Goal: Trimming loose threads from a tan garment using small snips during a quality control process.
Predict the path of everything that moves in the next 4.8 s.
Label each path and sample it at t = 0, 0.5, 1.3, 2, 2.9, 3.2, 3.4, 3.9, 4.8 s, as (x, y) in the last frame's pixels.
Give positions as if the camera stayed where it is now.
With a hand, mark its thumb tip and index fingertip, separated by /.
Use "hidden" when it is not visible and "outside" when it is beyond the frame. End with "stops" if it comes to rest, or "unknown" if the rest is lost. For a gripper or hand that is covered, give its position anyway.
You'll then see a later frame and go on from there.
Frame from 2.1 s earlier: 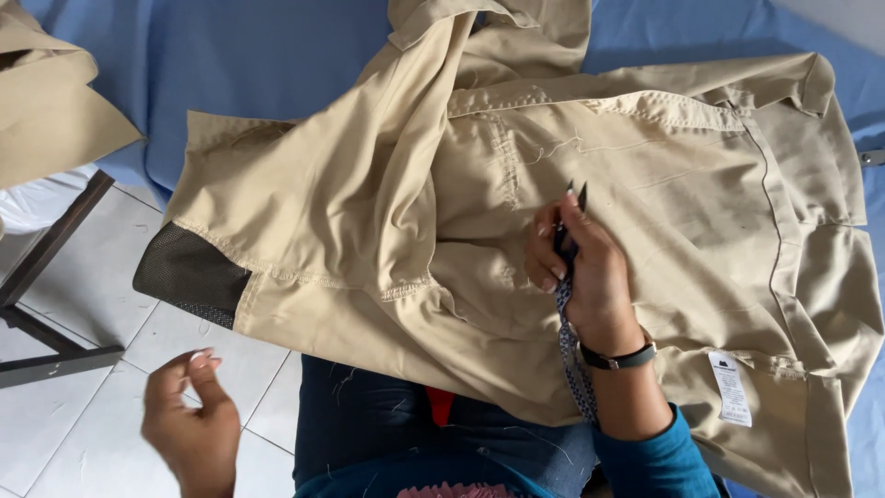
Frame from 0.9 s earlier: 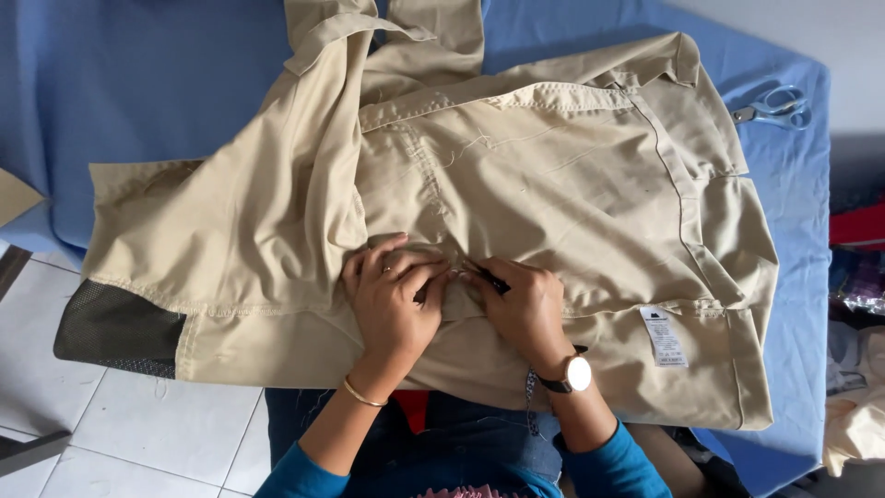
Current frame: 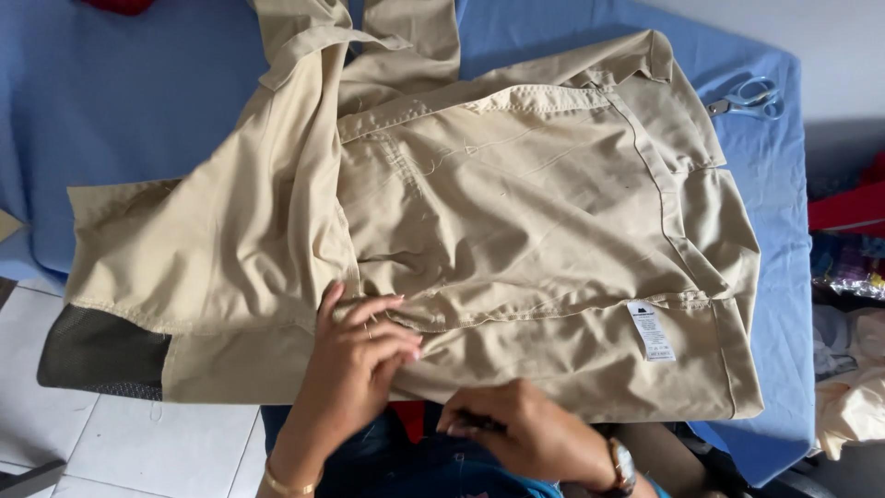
black thread snips with patterned cord: (478, 421) (501, 167) (500, 167) (419, 181) (453, 159) (444, 164) (436, 175) (444, 168) (450, 161)
left hand: (413, 352)/(416, 364) (449, 345)/(438, 309) (370, 165)/(372, 171) (386, 169)/(387, 177) (389, 167)/(398, 173) (387, 157)/(384, 166) (374, 150)/(371, 161) (307, 122)/(318, 127) (265, 127)/(257, 121)
right hand: (451, 426)/(440, 431) (480, 159)/(480, 187) (478, 164)/(476, 189) (415, 191)/(433, 191) (449, 161)/(451, 187) (440, 169)/(445, 188) (430, 182)/(438, 191) (444, 175)/(447, 194) (448, 169)/(447, 185)

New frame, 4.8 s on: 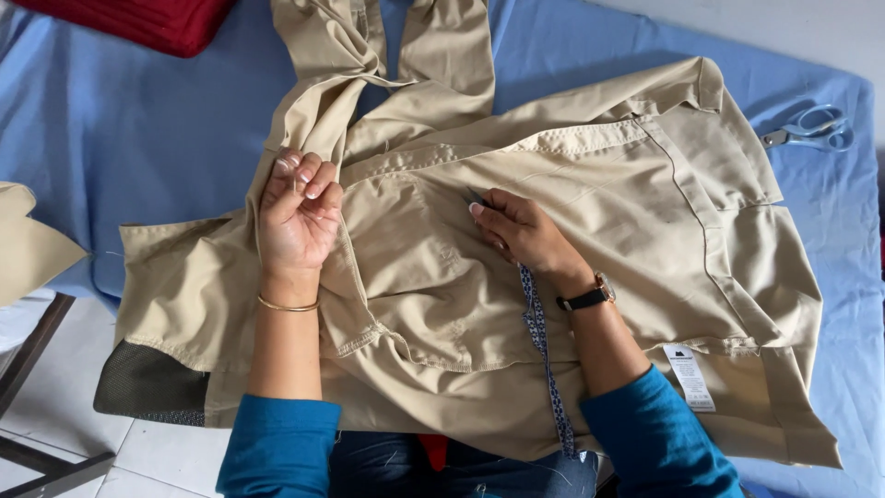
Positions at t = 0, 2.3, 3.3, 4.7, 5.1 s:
black thread snips with patterned cord: (480, 201) (842, 390) (702, 373) (659, 359) (635, 352)
left hand: (300, 171)/(293, 165) (352, 400)/(342, 358) (635, 333)/(629, 323) (617, 332)/(617, 334) (618, 329)/(615, 335)
right hand: (477, 209)/(476, 224) (785, 363)/(781, 357) (659, 351)/(649, 346) (644, 360)/(646, 342) (633, 361)/(641, 353)

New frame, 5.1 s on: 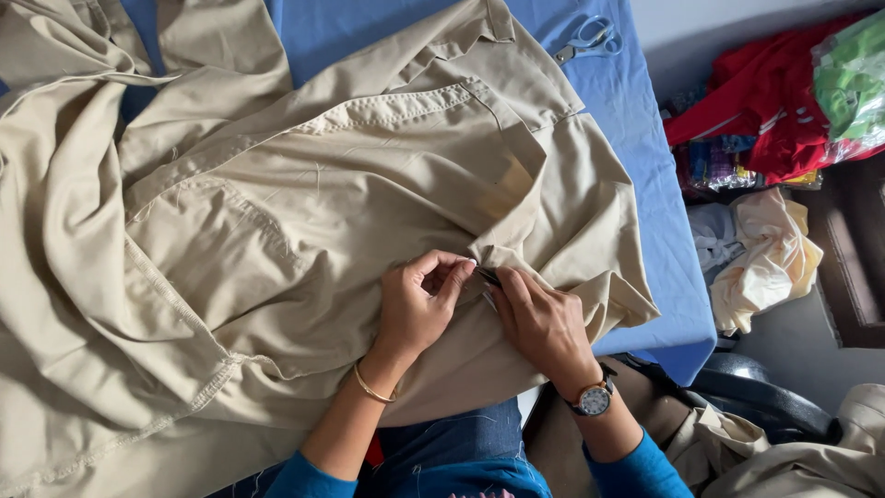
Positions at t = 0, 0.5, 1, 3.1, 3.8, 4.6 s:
tan shirt: (301, 274) (298, 273) (296, 273) (332, 272) (347, 239) (345, 285)
black thread snips with patterned cord: (491, 278) (496, 271) (493, 267) hidden (181, 62) (518, 336)
left hand: (469, 262)/(470, 269) (464, 261)/(467, 263) (474, 254)/(473, 259) outside outside outside
right hand: (491, 287)/(496, 277) (498, 279)/(499, 272) (494, 274)/(497, 268) (697, 248)/(670, 255) (151, 100)/(123, 39) (496, 343)/(468, 308)

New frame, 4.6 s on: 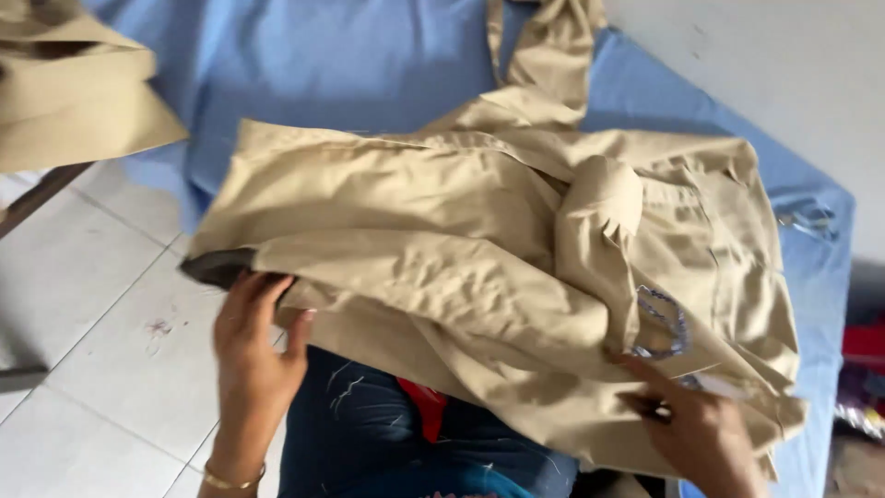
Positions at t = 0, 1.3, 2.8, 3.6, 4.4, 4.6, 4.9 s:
tan shirt: (505, 284) (507, 270) (503, 264) (503, 273) (515, 278) (520, 277) (515, 282)
black thread snips with patterned cord: (658, 409) hidden (690, 395) (618, 397) (571, 415) (550, 431) (535, 426)
left hand: (304, 308)/(287, 278) (545, 386)/(543, 359) (524, 295)/(516, 294) (529, 355)/(523, 338) (400, 395)/(351, 350) (520, 429)/(509, 386) (471, 390)/(472, 388)
right hand: (627, 404)/(626, 361) (745, 431)/(737, 404) (643, 378)/(656, 403) (582, 373)/(569, 383) (543, 396)/(534, 421) (526, 422)/(502, 434) (509, 418)/(517, 448)

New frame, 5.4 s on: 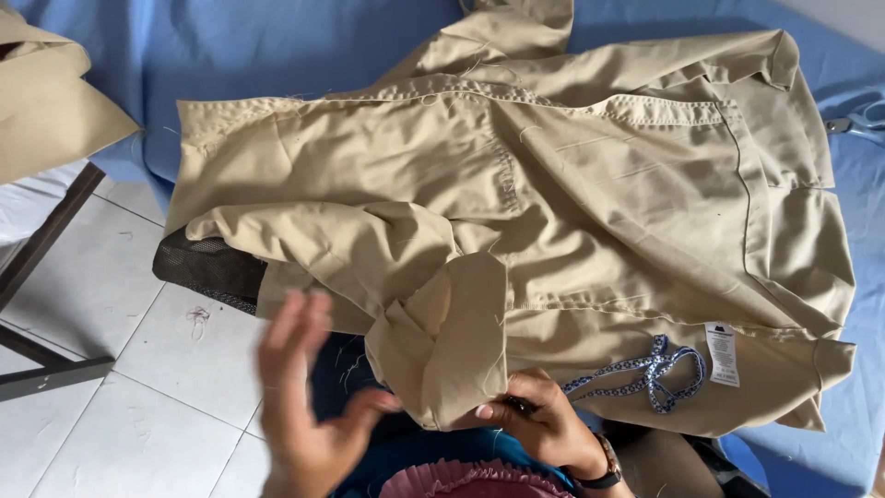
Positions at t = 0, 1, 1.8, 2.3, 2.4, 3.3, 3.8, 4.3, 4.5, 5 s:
black thread snips with patterned cord: (517, 404) (543, 357) (586, 349) (515, 353) (541, 336) (544, 374) (583, 438) (544, 342) (534, 329) (562, 395)
left hand: (385, 399)/(315, 322) (236, 362)/(266, 379) (379, 364)/(382, 365) (385, 368)/(387, 368) (384, 366)/(385, 364) (454, 388)/(448, 378) (395, 362)/(386, 365) (414, 429)/(391, 427) (416, 433)/(386, 432) (407, 424)/(379, 425)
right hand: (480, 412)/(491, 417) (497, 352)/(497, 360) (540, 331)/(533, 344) (470, 348)/(477, 355) (504, 327)/(498, 345) (500, 375)/(513, 354) (553, 429)/(534, 421) (505, 322)/(523, 308) (525, 314)/(512, 315) (519, 370)/(531, 341)

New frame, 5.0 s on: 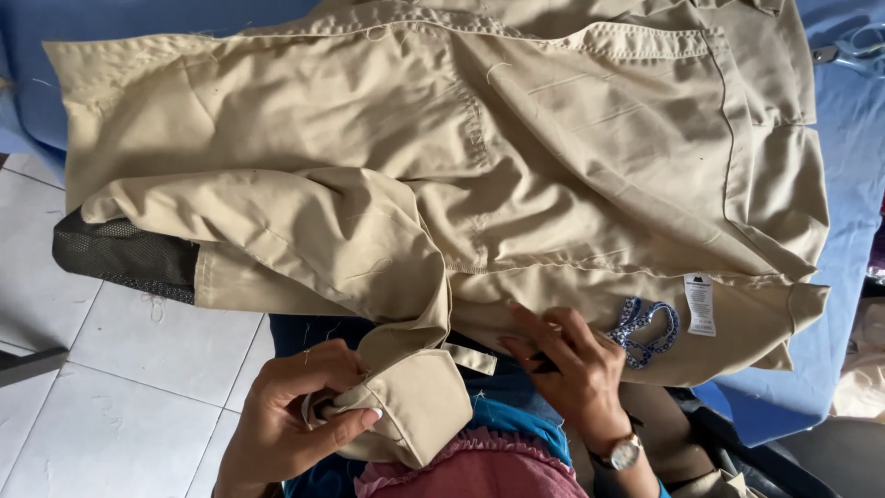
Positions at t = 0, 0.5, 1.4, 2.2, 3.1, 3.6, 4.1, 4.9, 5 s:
black thread snips with patterned cord: (545, 362) (517, 421) (481, 276) (475, 346) (477, 335) (456, 340) (449, 340) stops
left hand: (379, 414)/(348, 417) (373, 413)/(349, 414) (369, 389)/(350, 398) (416, 378)/(398, 375) (404, 367)/(406, 325) stops
right hand: (500, 338)/(510, 309) (494, 416)/(503, 425) (467, 280)/(442, 286) (422, 378)/(410, 306) (444, 350)/(453, 322) (450, 352)/(451, 320) (439, 350)/(443, 334) (447, 345)/(448, 327) (446, 347)/(447, 324)

